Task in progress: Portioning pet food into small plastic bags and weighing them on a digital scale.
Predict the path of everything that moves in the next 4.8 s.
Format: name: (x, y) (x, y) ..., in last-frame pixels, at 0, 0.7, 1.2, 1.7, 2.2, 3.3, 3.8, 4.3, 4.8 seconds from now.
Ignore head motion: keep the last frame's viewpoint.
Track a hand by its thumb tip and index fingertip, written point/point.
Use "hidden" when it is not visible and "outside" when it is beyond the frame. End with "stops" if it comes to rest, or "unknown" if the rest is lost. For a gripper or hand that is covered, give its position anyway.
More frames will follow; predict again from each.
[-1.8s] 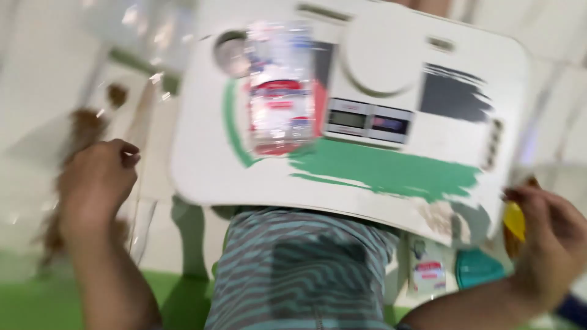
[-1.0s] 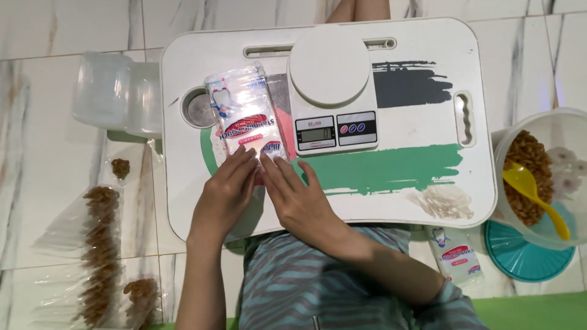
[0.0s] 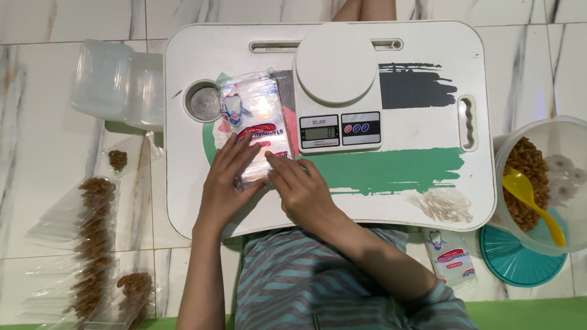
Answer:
printed pack of plastic pouches: (256, 126) (243, 126) stops
small clear plastic pouch: hidden (328, 174) (332, 170) (340, 170) (339, 161) (315, 173) (320, 173) (328, 169) (328, 182)
left hand: (270, 182)/(261, 145) (273, 202)/(234, 139) (332, 188)/(330, 183) (342, 197)/(340, 187) (340, 205)/(343, 194) (343, 195)/(332, 196) (353, 195)/(344, 204) (351, 191)/(344, 207) (370, 209)/(355, 224)
right hand: (278, 175)/(271, 174) (367, 177)/(364, 178) (368, 178)/(368, 176) (348, 195)/(347, 192) (336, 204)/(346, 209) (342, 193)/(339, 195) (356, 191)/(355, 191) (363, 181)/(362, 183) (358, 199)/(331, 177)

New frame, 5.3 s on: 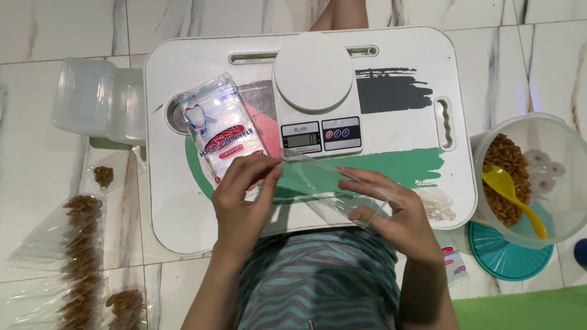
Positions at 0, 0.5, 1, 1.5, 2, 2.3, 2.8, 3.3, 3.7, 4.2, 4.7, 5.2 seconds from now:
small clear plastic pouch: (338, 190) (333, 190) (333, 187) (330, 193) (335, 195) (331, 196) (333, 196) (336, 195) (329, 196) (354, 209) (328, 210) (321, 208)
left hand: (277, 169)/(279, 161) (290, 169)/(281, 160) (288, 165)/(279, 154) (280, 178)/(278, 179) (280, 179)/(285, 173) (286, 183)/(285, 174) (282, 179)/(282, 178) (282, 189)/(286, 178) (276, 184)/(277, 185) (347, 208)/(361, 184) (339, 223)/(327, 175) (334, 224)/(319, 177)
right hand: (346, 212)/(340, 184) (334, 221)/(336, 180) (334, 218)/(335, 179) (342, 224)/(339, 179) (354, 233)/(342, 187) (347, 233)/(337, 186) (348, 227)/(342, 182) (354, 230)/(343, 185) (349, 221)/(338, 179) (342, 220)/(336, 190) (536, 189)/(533, 207) (518, 198)/(513, 202)

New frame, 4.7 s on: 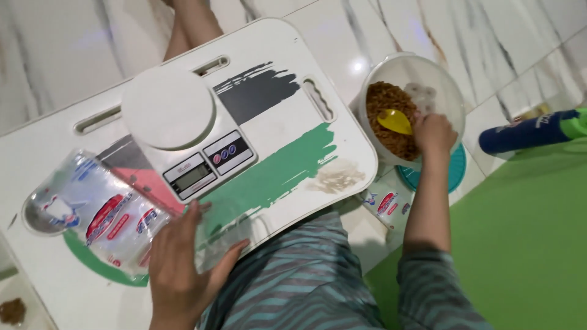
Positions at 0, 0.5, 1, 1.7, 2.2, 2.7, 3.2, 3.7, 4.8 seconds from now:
small clear plastic pouch: (218, 237) (209, 239) (203, 239) (219, 227) (240, 197) (236, 197) (207, 223) (208, 218) (256, 199)
yellow plastic scoop: (405, 125) (400, 118) (425, 117) (406, 122) (295, 161) (287, 165) (412, 114) (414, 119) (340, 150)
left hand: (243, 239)/(193, 207) (235, 244)/(188, 212) (231, 245)/(182, 213) (244, 228)/(204, 192) (268, 207)/(217, 168) (265, 203)/(210, 171) (231, 220)/(180, 188) (233, 223)/(182, 190) (283, 211)/(242, 170)
right hand: (418, 112)/(424, 127) (410, 125)/(409, 131) (438, 123)/(434, 139) (422, 126)/(426, 147) (322, 154)/(325, 158) (303, 171)/(318, 156) (425, 123)/(429, 117) (430, 126)/(435, 127) (364, 150)/(361, 146)

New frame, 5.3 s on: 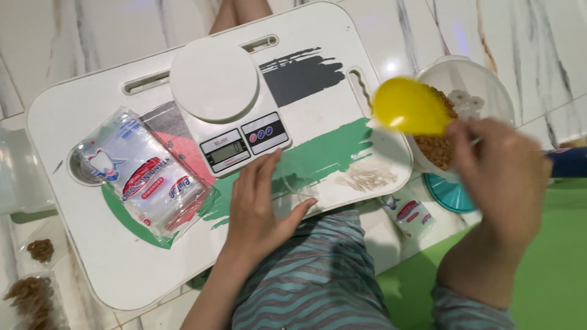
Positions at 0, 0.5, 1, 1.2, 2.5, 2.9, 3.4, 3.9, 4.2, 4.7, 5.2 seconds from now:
small clear plastic pouch: (290, 183) (265, 189) (270, 189) (280, 186) (294, 178) (276, 185) (277, 186) (295, 178) (297, 166) (197, 175) (222, 170)
yellow plastic scoop: (433, 117) (440, 128) (464, 129) (454, 126) (396, 130) (467, 128) (461, 128) (430, 122) (351, 140) (465, 119) (462, 130)
left hand: (314, 199)/(279, 152) (290, 202)/(252, 155) (295, 203)/(258, 155) (303, 205)/(270, 156) (320, 194)/(280, 150) (298, 195)/(255, 152) (300, 197)/(261, 152) (319, 188)/(283, 141) (315, 178)/(273, 133) (119, 171)/(187, 92) (196, 179)/(215, 105)
right hand: (460, 122)/(456, 133) (450, 138)/(453, 140) (478, 138)/(471, 151) (469, 135)/(465, 151) (430, 135)/(422, 143) (479, 140)/(482, 136) (477, 143)/(480, 150) (457, 128)/(447, 127) (371, 145)/(376, 140) (474, 128)/(485, 122) (474, 137)/(476, 144)

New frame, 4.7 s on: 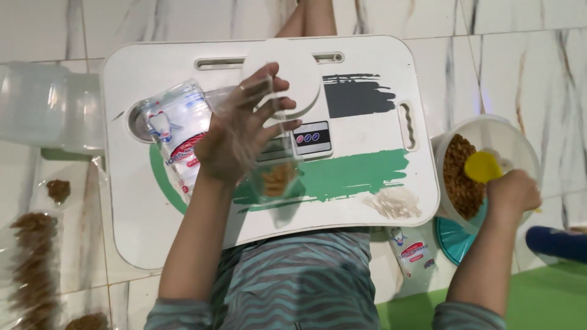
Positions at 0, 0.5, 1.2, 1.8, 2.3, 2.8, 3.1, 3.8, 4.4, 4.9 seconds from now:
small clear plastic pouch: (266, 147) (287, 148) (326, 161) (325, 161) (349, 174) (332, 162) (288, 59) (283, 48) (265, 55) (251, 81)
yellow plastic scoop: (491, 174) (486, 184) (500, 192) (502, 194) (464, 168) (410, 157) (471, 138) (476, 137) (504, 141) (527, 160)
left hand: (216, 120)/(274, 72) (274, 148)/(292, 91) (328, 180)/(331, 122) (328, 181)/(331, 122) (365, 203)/(354, 144) (357, 188)/(322, 125) (329, 77)/(258, 3) (331, 62)/(253, 16) (323, 77)/(228, 16) (287, 102)/(199, 36)
right hand: (498, 185)/(510, 182) (497, 193)/(497, 201) (511, 202)/(502, 213) (513, 204)/(505, 218) (487, 180)/(479, 174) (427, 173)/(444, 163) (489, 151)/(491, 147) (490, 149)/(494, 146) (513, 153)/(515, 154) (536, 174)/(533, 179)

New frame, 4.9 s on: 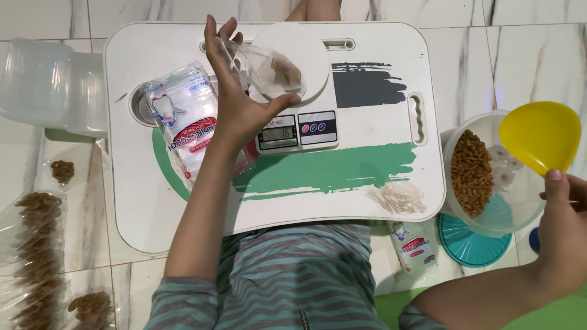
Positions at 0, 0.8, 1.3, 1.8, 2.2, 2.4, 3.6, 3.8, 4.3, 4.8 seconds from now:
small clear plastic pouch: (264, 68) (289, 46) (277, 83) (331, 143) (361, 163) (360, 163) (295, 36) (297, 34) (298, 32) (297, 41)
yellow plastic scoop: (550, 160) (530, 185) (476, 181) (495, 188) (483, 163) (454, 156) (516, 132) (521, 133) (564, 146) (482, 188)
left hand: (301, 91)/(211, 17) (324, 67)/outside (297, 90)/(252, 17) (346, 170)/(337, 96) (376, 187)/(362, 129) (375, 185)/(357, 127) (330, 70)/outside (327, 74)/outside (331, 70)/outside (303, 35)/outside
right hand: (559, 175)/(555, 180) (541, 201)/(546, 204) (490, 192)/(493, 198) (506, 201)/(494, 205) (511, 178)/(503, 174) (485, 172)/(480, 160) (539, 145)/(538, 139) (543, 146)/(542, 139) (578, 160)/(568, 164) (499, 191)/(500, 192)

